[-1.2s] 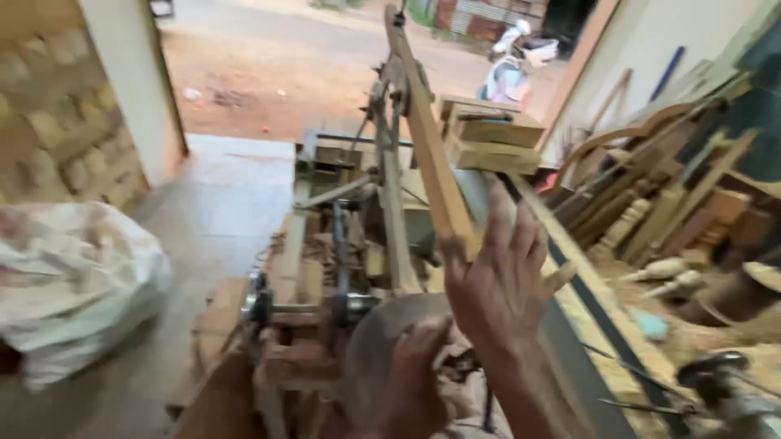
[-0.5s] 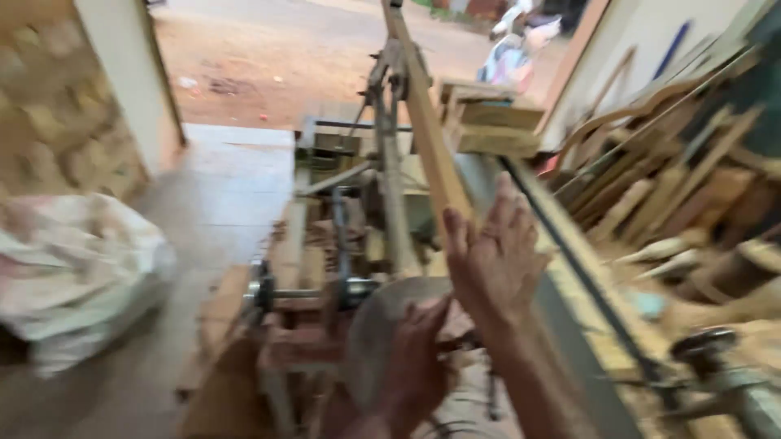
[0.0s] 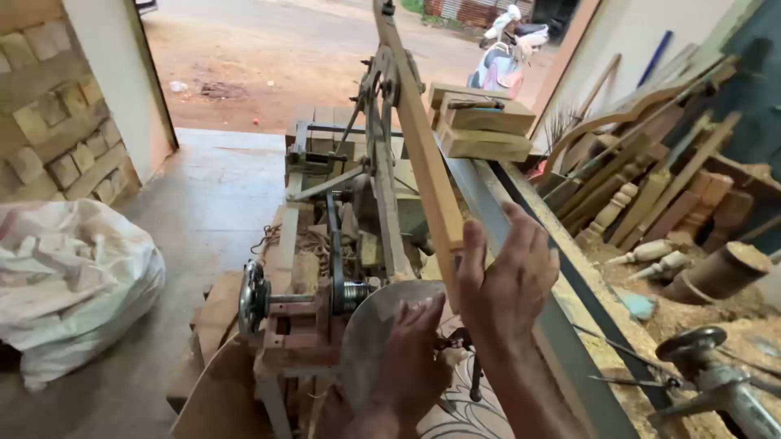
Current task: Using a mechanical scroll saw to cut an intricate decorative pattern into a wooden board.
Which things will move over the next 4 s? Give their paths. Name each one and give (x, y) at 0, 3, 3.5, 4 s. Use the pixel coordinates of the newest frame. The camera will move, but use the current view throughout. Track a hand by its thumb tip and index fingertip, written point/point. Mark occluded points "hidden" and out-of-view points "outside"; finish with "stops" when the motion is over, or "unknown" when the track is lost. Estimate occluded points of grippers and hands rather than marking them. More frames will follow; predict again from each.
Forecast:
wooden board with floral pattern: (473, 390) (702, 431) outside outside
wooden scroll saw arm: (420, 134) (460, 137) stops
left hand: (439, 351)/(437, 290) (439, 427)/(437, 412) unknown
right hand: (467, 227)/(505, 200) (465, 408)/(470, 397) outside outside

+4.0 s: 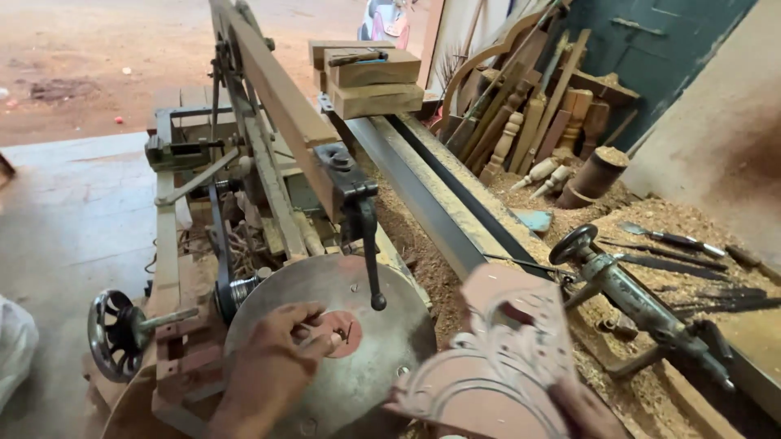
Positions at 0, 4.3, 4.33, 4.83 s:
wooden board with floral pattern: (500, 360) (356, 325) (356, 324) (361, 318)
right hand: (546, 436)/(542, 411) (420, 370)/(428, 348) (420, 370)/(429, 346) (426, 336)/(415, 336)

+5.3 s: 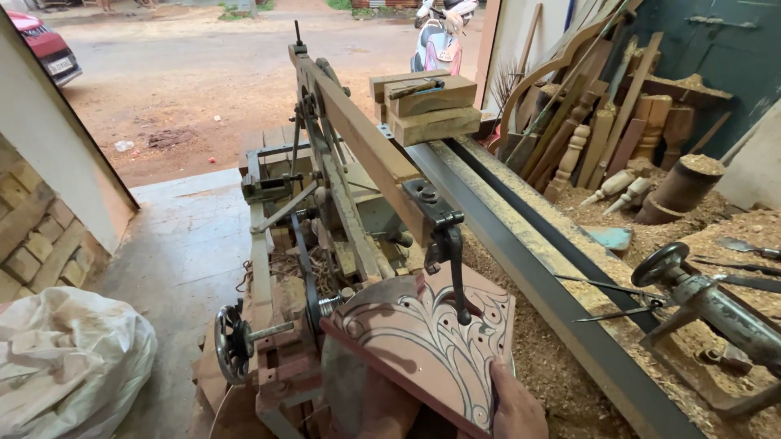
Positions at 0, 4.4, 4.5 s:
left hand: (421, 370)/(410, 350) (405, 416)/(408, 399) (405, 355)/(408, 344)
right hand: (499, 370)/(488, 367) (494, 376)/(495, 363) (494, 388)/(502, 365)

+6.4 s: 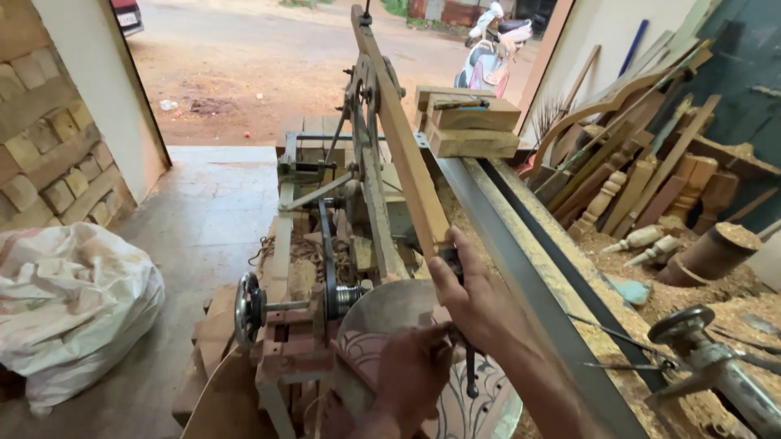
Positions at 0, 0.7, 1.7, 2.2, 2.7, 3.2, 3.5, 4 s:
black metal tension lever: (470, 366) (470, 366) (470, 366) (470, 366) (475, 337) (490, 341) (470, 320) (470, 320)
left hand: (446, 347)/(453, 326) (445, 359)/(459, 323) (450, 360)/(445, 347) (452, 359)/(447, 351) (445, 354)/(444, 348) (414, 339)/(413, 332) (405, 350)/(407, 345) (408, 318)/(404, 318)
right hand: (436, 259)/(460, 226) (423, 235)/(462, 186) (426, 179)/(476, 135) (429, 206)/(470, 168) (477, 333)/(470, 318) (529, 306)/(546, 273) (497, 222)/(482, 187) (469, 207)/(459, 207)

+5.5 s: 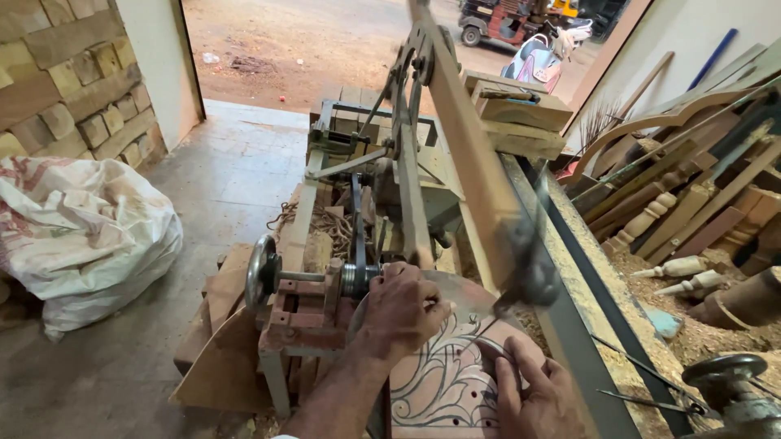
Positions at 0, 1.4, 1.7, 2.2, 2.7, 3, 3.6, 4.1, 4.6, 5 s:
wooden board with floral pattern: (449, 372) (451, 365) (450, 363) (450, 360) (451, 359) (452, 353) (455, 353) (458, 346) (441, 366) (440, 370)
left hand: (449, 311)/(435, 306) (448, 299)/(433, 301) (445, 298)/(432, 293) (442, 296)/(427, 294) (437, 290)/(421, 296) (432, 290)/(418, 299) (427, 292)/(412, 290) (425, 287)/(409, 298) (446, 309)/(434, 307) (457, 314)/(444, 307)
right hand: (497, 362)/(512, 340) (503, 354)/(516, 332) (502, 351)/(515, 327) (499, 347)/(505, 333) (497, 337)/(511, 322) (497, 335)/(509, 318) (488, 326)/(501, 308) (498, 324)/(505, 313) (492, 389)/(505, 356) (501, 388)/(521, 372)

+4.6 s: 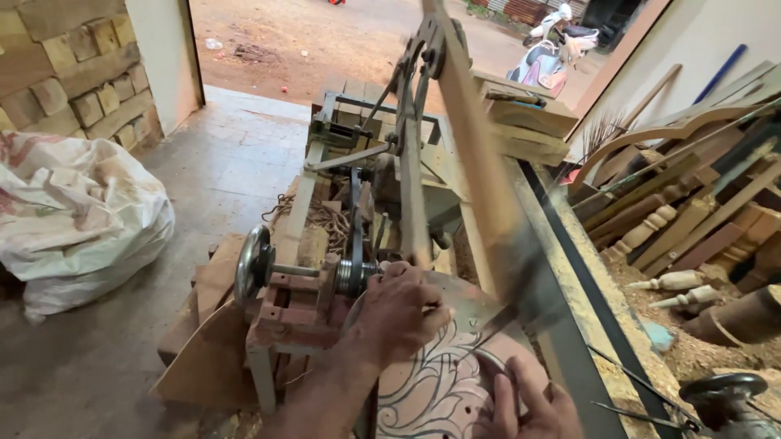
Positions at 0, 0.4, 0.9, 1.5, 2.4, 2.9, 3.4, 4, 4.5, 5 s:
wooden board with floral pattern: (439, 378) (437, 381) (435, 375) (432, 378) (441, 376) (448, 380) (451, 374) (454, 366) stops
left hand: (449, 319)/(436, 316) (460, 325)/(446, 317) (469, 333)/(471, 304) (455, 322)/(438, 318) (443, 310)/(422, 322) (437, 310)/(423, 324) (425, 312)/(414, 313) (418, 314)/(407, 314) stops
right hand: (491, 405)/(506, 372) (498, 403)/(519, 387) (503, 404)/(510, 384) (491, 395)/(511, 369) (499, 373)/(511, 359) (494, 359)/(507, 340) (488, 346)/(491, 339) (492, 349)/(479, 326) (485, 337)/(484, 330) (488, 334)/(483, 325)

